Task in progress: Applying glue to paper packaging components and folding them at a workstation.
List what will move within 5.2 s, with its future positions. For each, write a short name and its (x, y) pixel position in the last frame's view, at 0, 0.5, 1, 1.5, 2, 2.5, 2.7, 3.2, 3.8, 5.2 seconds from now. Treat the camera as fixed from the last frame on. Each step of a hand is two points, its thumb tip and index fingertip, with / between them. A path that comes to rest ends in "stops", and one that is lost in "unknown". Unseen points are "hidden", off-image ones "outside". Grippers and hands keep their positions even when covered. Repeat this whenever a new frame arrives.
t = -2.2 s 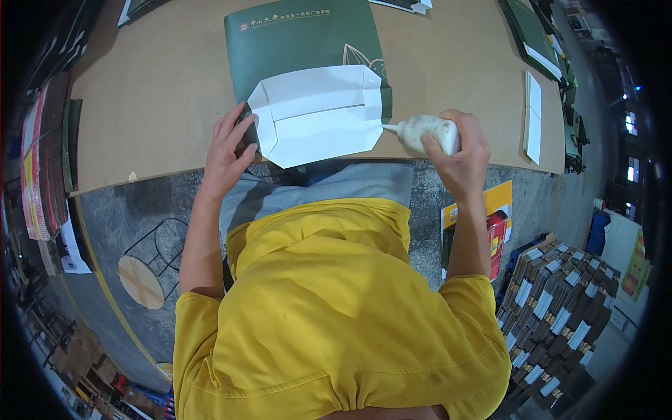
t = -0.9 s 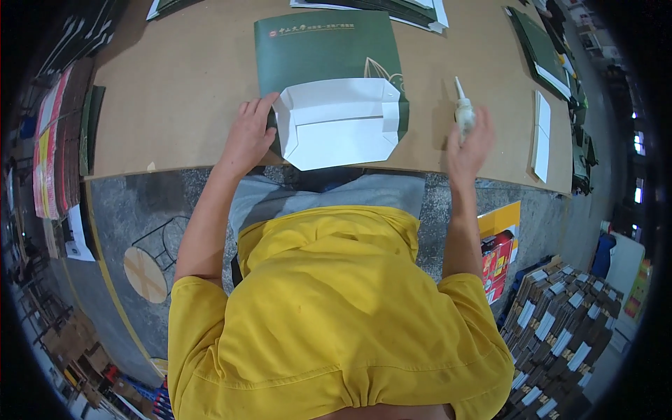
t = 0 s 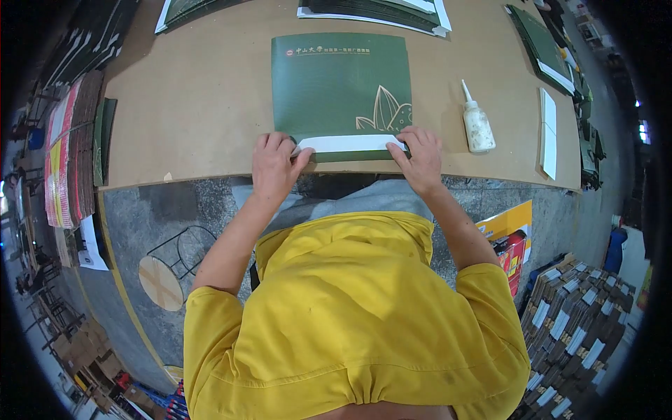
green paper bag with white flaps: (341, 97) (341, 87) (202, 95) (110, 140) stops
green paper bag with white flaps: hidden outside outside outside outside outside (478, 26) (480, 42) (314, 108) (366, 103)
left hand: (308, 155)/(293, 147) (323, 141)/(308, 131) (114, 166)/(105, 156) (104, 165)/(95, 159) (116, 175)/(108, 166) (138, 169)/(121, 160) (135, 168)/(119, 157) (156, 138)/(144, 123) (274, 67)/(260, 47) (275, 20)/(279, 15)
right hand: (389, 150)/(399, 134) (400, 132)/(412, 113) (275, 110)/(288, 79) (143, 151)/(152, 127) (135, 151)/(146, 141) outside outside (460, 44)/(460, 41) (323, 194)/(308, 175) (415, 105)/(428, 53)

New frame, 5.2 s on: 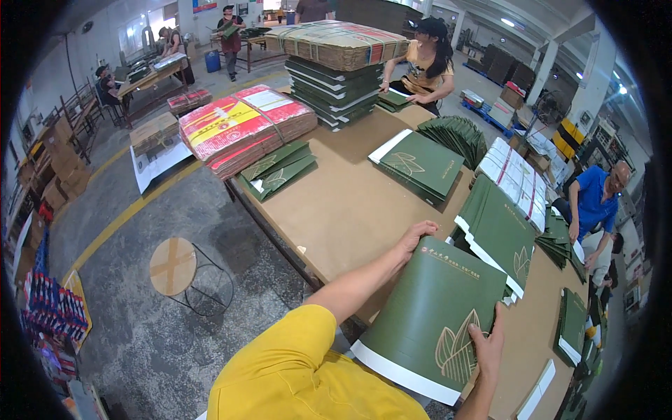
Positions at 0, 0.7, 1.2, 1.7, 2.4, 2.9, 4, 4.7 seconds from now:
green paper bag with white flaps: (433, 317) (399, 310) (405, 309) (408, 302) (418, 309) (418, 303) (428, 302) (428, 302)
left hand: (434, 231)/(437, 229) (385, 289)/(380, 260) (391, 285)/(390, 256) (384, 243)/(375, 239) (399, 263)/(414, 253) (404, 255)/(418, 245) (349, 298)/(368, 296) (354, 298)/(366, 296)
right hand: (468, 329)/(493, 303) (418, 322)/(446, 300) (434, 293)/(463, 284) (452, 287)/(463, 292) (460, 291)/(463, 289) (417, 325)/(446, 316) (438, 359)/(436, 347) (436, 360)/(433, 350)

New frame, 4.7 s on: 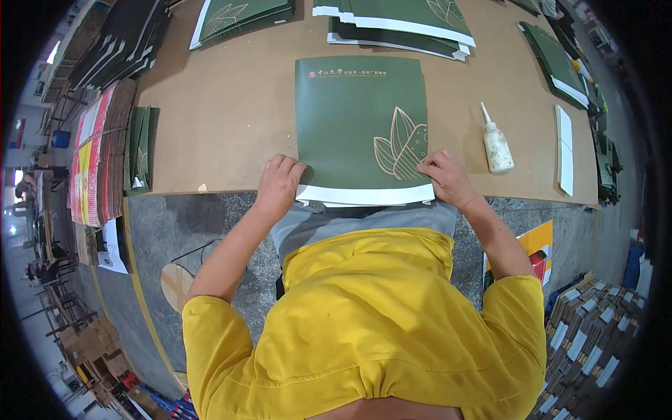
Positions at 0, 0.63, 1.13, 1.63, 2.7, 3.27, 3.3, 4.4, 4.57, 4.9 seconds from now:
green paper bag with white flaps: (362, 128) (360, 113) (360, 113) (361, 115) (355, 122) (351, 116) (350, 116) (356, 120) stops
left hand: (294, 178)/(302, 166) (292, 165)/(293, 164) (292, 168)/(294, 158) (292, 159)/(298, 149) (305, 158)/(302, 145) (406, 167)/(407, 160) (407, 160)/(406, 155) (412, 163)/(415, 148) (411, 166)/(415, 147) (400, 185)/(410, 170)
right hand: (433, 175)/(420, 167) (435, 154)/(422, 153) (382, 127)/(368, 119) (313, 168)/(315, 165) (447, 137)/(440, 138) (434, 150)/(425, 160) (434, 149)/(426, 159) (430, 149)/(435, 148) (431, 143)/(429, 138) (387, 140)/(399, 118)

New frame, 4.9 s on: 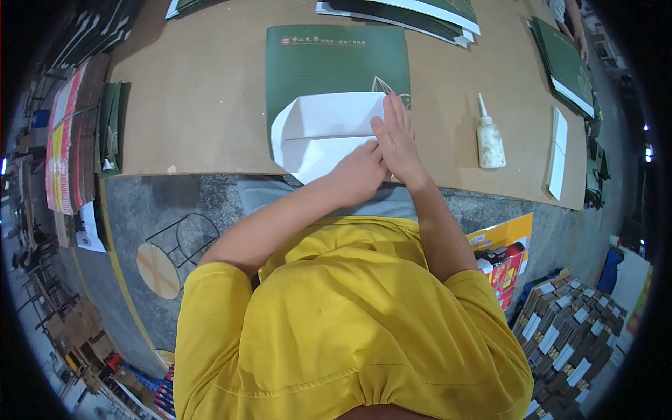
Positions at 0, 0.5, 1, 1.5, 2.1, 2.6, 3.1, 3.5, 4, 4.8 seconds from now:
left hand: (382, 171)/(394, 156) (326, 121)/(295, 94) (308, 116)/(296, 91) (283, 118)/(281, 104) (300, 146)/(307, 129) (281, 173)/(294, 148) (284, 176)/(297, 148) (288, 174)/(287, 168) (299, 156)/(293, 150) (321, 148)/(316, 110)
right hand: (372, 121)/(387, 97) (343, 126)/(377, 96) (369, 113)/(387, 88) (399, 118)/(398, 104) (386, 136)/(380, 124) (394, 183)/(391, 152) (395, 182)/(389, 157) (396, 180)/(388, 157) (389, 153)/(394, 150) (349, 149)/(352, 110)

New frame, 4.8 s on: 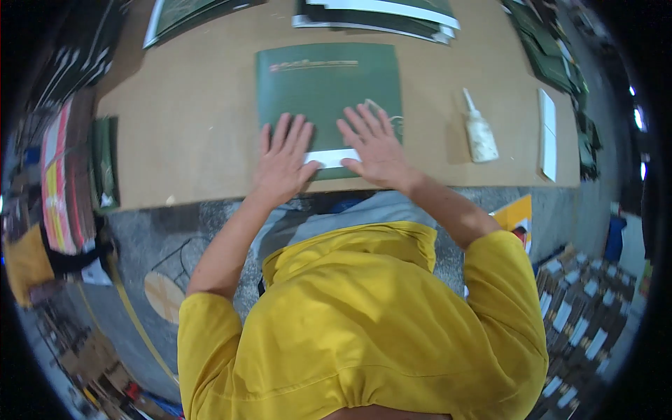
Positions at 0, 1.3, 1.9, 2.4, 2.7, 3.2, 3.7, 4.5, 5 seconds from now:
white glue squeeze bottle: (480, 134) (337, 145) (329, 143) (450, 141) (442, 150) (458, 149) (337, 166) (337, 183) (360, 187)
green paper bag with white flaps: (330, 109) (336, 99) (337, 96) (336, 107) stops
left hand: (317, 162)/(308, 125) (286, 136)/(283, 131) (287, 137)/(283, 131) (280, 139)/(278, 133) (280, 137)/(278, 131) (275, 146)/(273, 133) (286, 171)/(281, 135) stops
right hand: (344, 160)/(342, 122) (342, 158)/(344, 128) (338, 155)/(329, 130) (446, 152)/(471, 127) (442, 160)/(462, 137) (457, 161)/(480, 136) (340, 172)/(345, 135) (343, 186)/(341, 158) (364, 186)/(365, 162)

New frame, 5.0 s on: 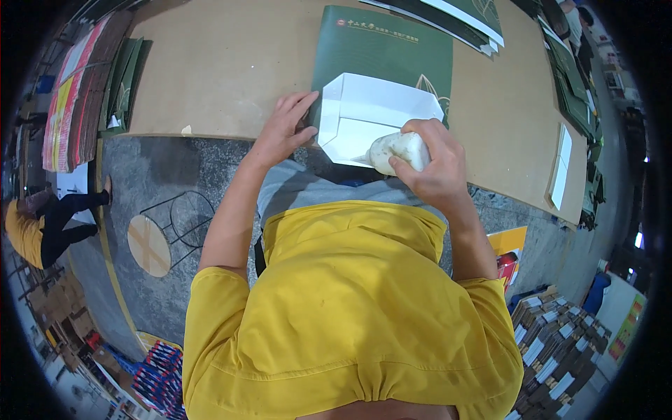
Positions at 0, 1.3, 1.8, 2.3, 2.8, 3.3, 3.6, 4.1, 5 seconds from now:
white glue squeeze bottle: (397, 153) (476, 173) (500, 168) (502, 139) stops
green paper bag with white flaps: (381, 84) hidden (378, 88) (375, 85) (376, 85) (376, 90) (379, 77) (382, 81) (305, 51)
right hand: (398, 156)/(406, 132) (469, 174)/(487, 157) (501, 169)/(511, 159) (494, 149)/(507, 148) (442, 126)/(449, 103) (427, 171)/(424, 140) (412, 150)/(424, 129) (410, 139)/(427, 132) (350, 87)/(371, 62)

